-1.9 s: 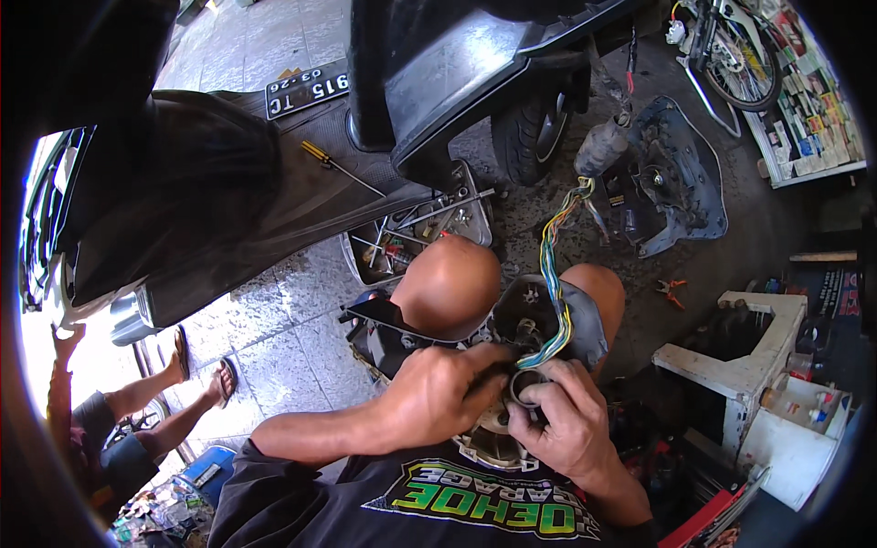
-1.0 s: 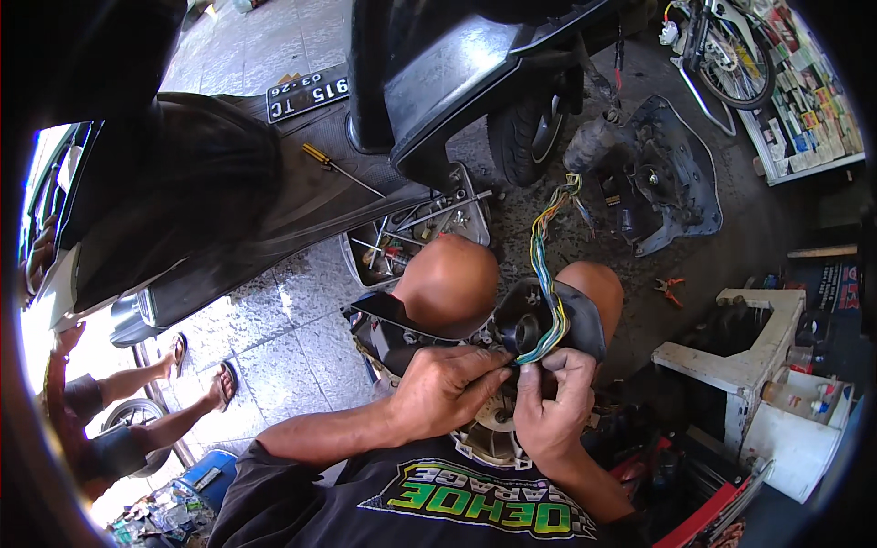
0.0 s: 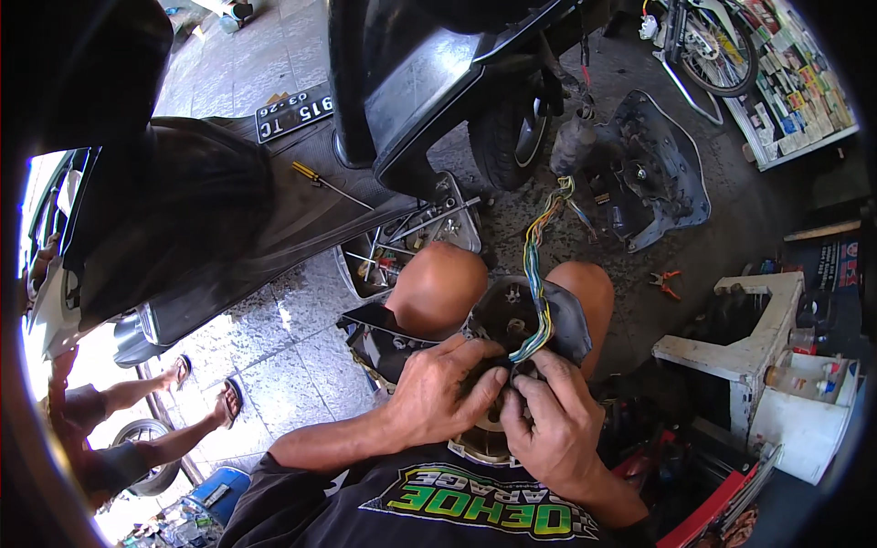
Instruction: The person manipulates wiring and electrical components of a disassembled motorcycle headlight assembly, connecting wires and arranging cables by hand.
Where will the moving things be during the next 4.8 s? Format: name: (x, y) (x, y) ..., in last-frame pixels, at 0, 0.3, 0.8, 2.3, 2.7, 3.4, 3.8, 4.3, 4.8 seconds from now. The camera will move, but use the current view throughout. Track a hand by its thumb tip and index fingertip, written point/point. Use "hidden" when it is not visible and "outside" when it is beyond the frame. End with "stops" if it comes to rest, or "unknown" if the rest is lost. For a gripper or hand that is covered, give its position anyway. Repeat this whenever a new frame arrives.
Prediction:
black electrical tape roll: (528, 397) (550, 368) (510, 329) (538, 391) (558, 367) (512, 335) (565, 353) (571, 345) (517, 354)
black headlight cowl assembly: (473, 377) (474, 376) (471, 380) (476, 385) (475, 381) (478, 375) (489, 372) (491, 369) (487, 376)
left hand: (498, 374)/(500, 348) (506, 364)/(503, 344) (489, 377)/(499, 356) (500, 388)/(506, 360) (512, 380)/(507, 361) (507, 370)/(507, 352) (537, 365)/(523, 348) (534, 363)/(524, 350) (528, 372)/(513, 309)
right hand: (513, 395)/(520, 378) (522, 385)/(532, 366) (527, 354)/(540, 346) (527, 413)/(542, 401) (537, 367)/(542, 354) (523, 383)/(522, 347) (552, 382)/(573, 371) (559, 348)/(561, 333) (544, 385)/(534, 364)

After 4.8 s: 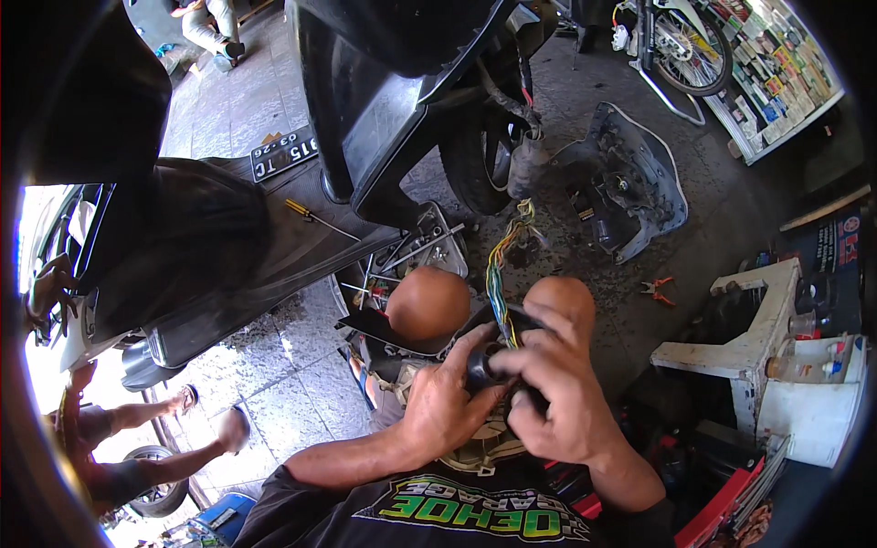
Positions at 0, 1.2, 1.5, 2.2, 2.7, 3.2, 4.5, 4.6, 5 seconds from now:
black electrical tape roll: (485, 363) (487, 345) (487, 346) (555, 365) (552, 354) (492, 333) (461, 329) (494, 328) (544, 385)
multicolored wiring harness: (500, 304) (493, 303) (491, 296) (517, 309) (510, 300) (503, 281) (494, 285) (496, 283) (522, 304)
black headlight cowl assembly: (463, 386) (465, 389) (459, 389) (476, 397) (474, 400) (471, 410) (472, 408) (475, 408) (463, 406)
left hand: (502, 381)/(483, 323) (503, 379)/(500, 366) (497, 380)/(483, 374) (506, 390)/(505, 351) (508, 381)/(498, 321) (478, 341)/(491, 306) (469, 314)/(469, 312) (489, 327)/(481, 311) (509, 372)/(509, 355)
right hand: (514, 391)/(501, 371) (518, 376)/(518, 326) (488, 376)/(494, 352) (546, 393)/(550, 375) (536, 357)/(537, 343) (513, 332)/(513, 322) (486, 364)/(514, 322) (493, 365)/(519, 323) (554, 395)/(558, 383)

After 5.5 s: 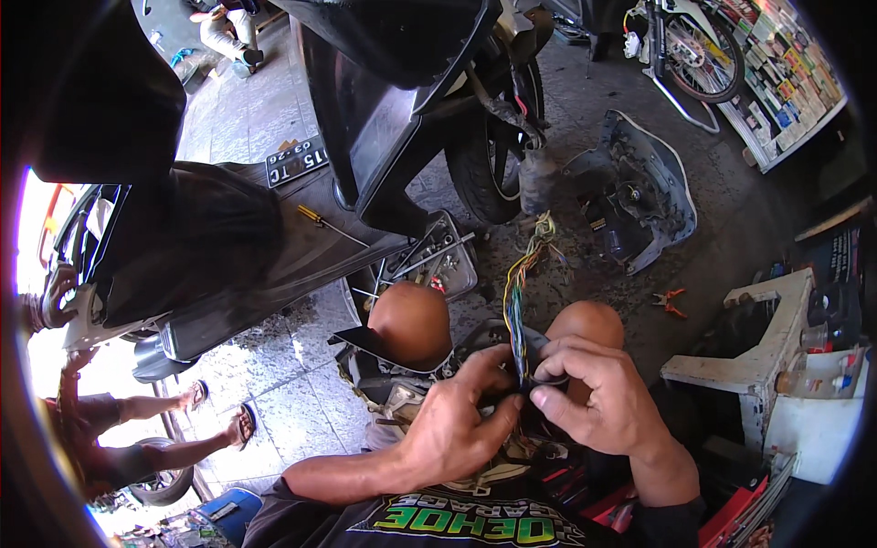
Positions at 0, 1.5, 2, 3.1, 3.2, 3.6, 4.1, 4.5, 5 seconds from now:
black electrical tape roll: (551, 385) (523, 377) (554, 355) (561, 349) (559, 343) (505, 349) (532, 377) (565, 350) (499, 347)
multicolored wiring harness: (514, 322) (519, 308) (515, 311) (520, 305) (525, 306) (542, 312) (542, 309) stops
left hand: (514, 401)/(508, 349) (502, 387)/(467, 315) (522, 384)/(508, 386) (512, 374)/(513, 382) (516, 370)/(512, 389) (534, 389)/(524, 395) (533, 388)/(527, 366) (532, 371)/(516, 388) (528, 374)/(522, 399)
right hand: (530, 401)/(545, 386) (531, 397)/(532, 388) (527, 367)/(531, 349) (541, 361)/(559, 360) (535, 349)/(546, 346) (524, 349)/(522, 331) (546, 415)/(533, 384) (541, 357)/(558, 353) (526, 340)/(521, 326)

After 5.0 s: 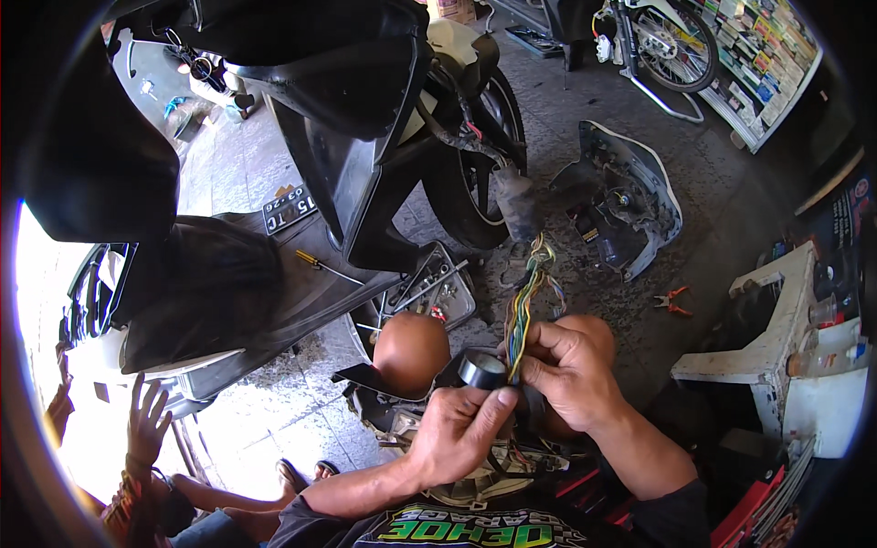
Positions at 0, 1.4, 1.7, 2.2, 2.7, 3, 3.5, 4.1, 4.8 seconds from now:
black electrical tape roll: (481, 370) (495, 357) (526, 382) (561, 359) (507, 360) (522, 365) (577, 350) (592, 373) (575, 372)
multicolored wiring harness: (518, 326) (533, 320) (533, 324) (523, 322) (538, 316) (544, 316) (539, 314) (548, 315) (552, 313)
left hand: (509, 392)/(509, 417) (518, 380)/(512, 414) (523, 392)/(516, 370) (511, 369)/(518, 380) (522, 384)/(525, 403) (520, 380)/(520, 374) (512, 368)/(515, 363) (536, 379)/(529, 370) (526, 341)/(549, 353)
right hand: (506, 361)/(501, 348) (527, 360)/(528, 326) (534, 409)/(522, 389) (534, 360)/(539, 356) (511, 353)/(514, 326) (532, 364)/(547, 331) (551, 365)/(571, 363) (570, 372)/(576, 358) (564, 371)/(562, 377)

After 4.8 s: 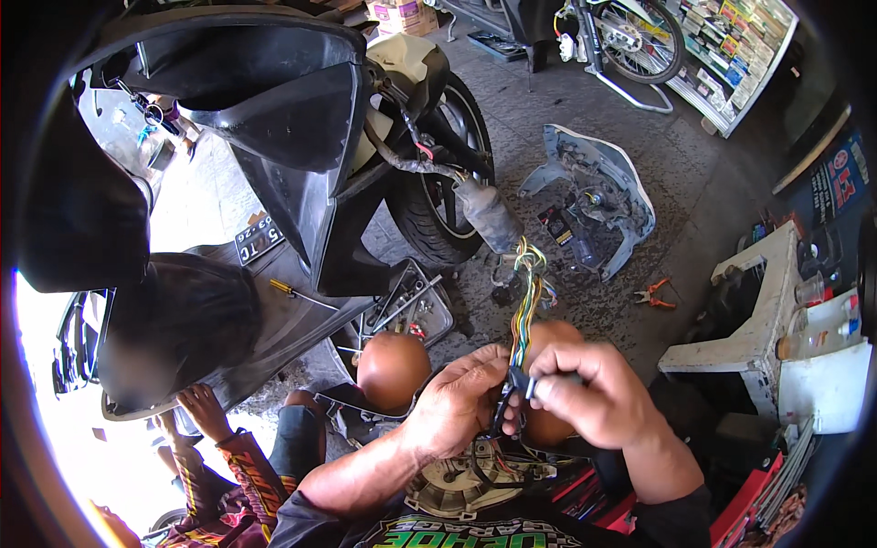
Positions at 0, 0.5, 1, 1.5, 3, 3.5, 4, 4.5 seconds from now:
black electrical tape roll: (548, 389) (502, 430) (588, 397) (555, 387) hidden hidden hidden hidden
left hand: (497, 360)/(522, 369) (491, 352)/(519, 383) (491, 362)/(522, 379) (525, 372)/(532, 385) (107, 293)/(108, 292) (134, 273)/(130, 268) (111, 278)/(112, 284) (109, 324)/(108, 324)
right hand: (536, 390)/(536, 395) (480, 443)/(488, 420) (562, 398)/(550, 391) (512, 399)/(534, 394) (396, 249)/(408, 250) (360, 260)/(375, 253) (331, 281)/(346, 269) (324, 287)/(340, 271)

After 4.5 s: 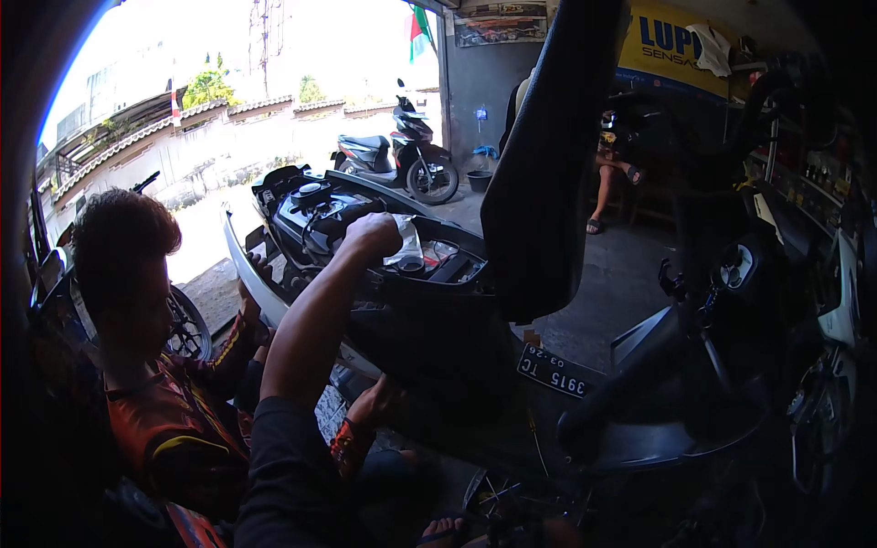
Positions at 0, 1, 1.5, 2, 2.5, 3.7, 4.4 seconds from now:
left hand: (387, 252)/(382, 247) outside outside outside outside outside outside
right hand: (593, 475)/(601, 472) outside outside outside outside outside outside

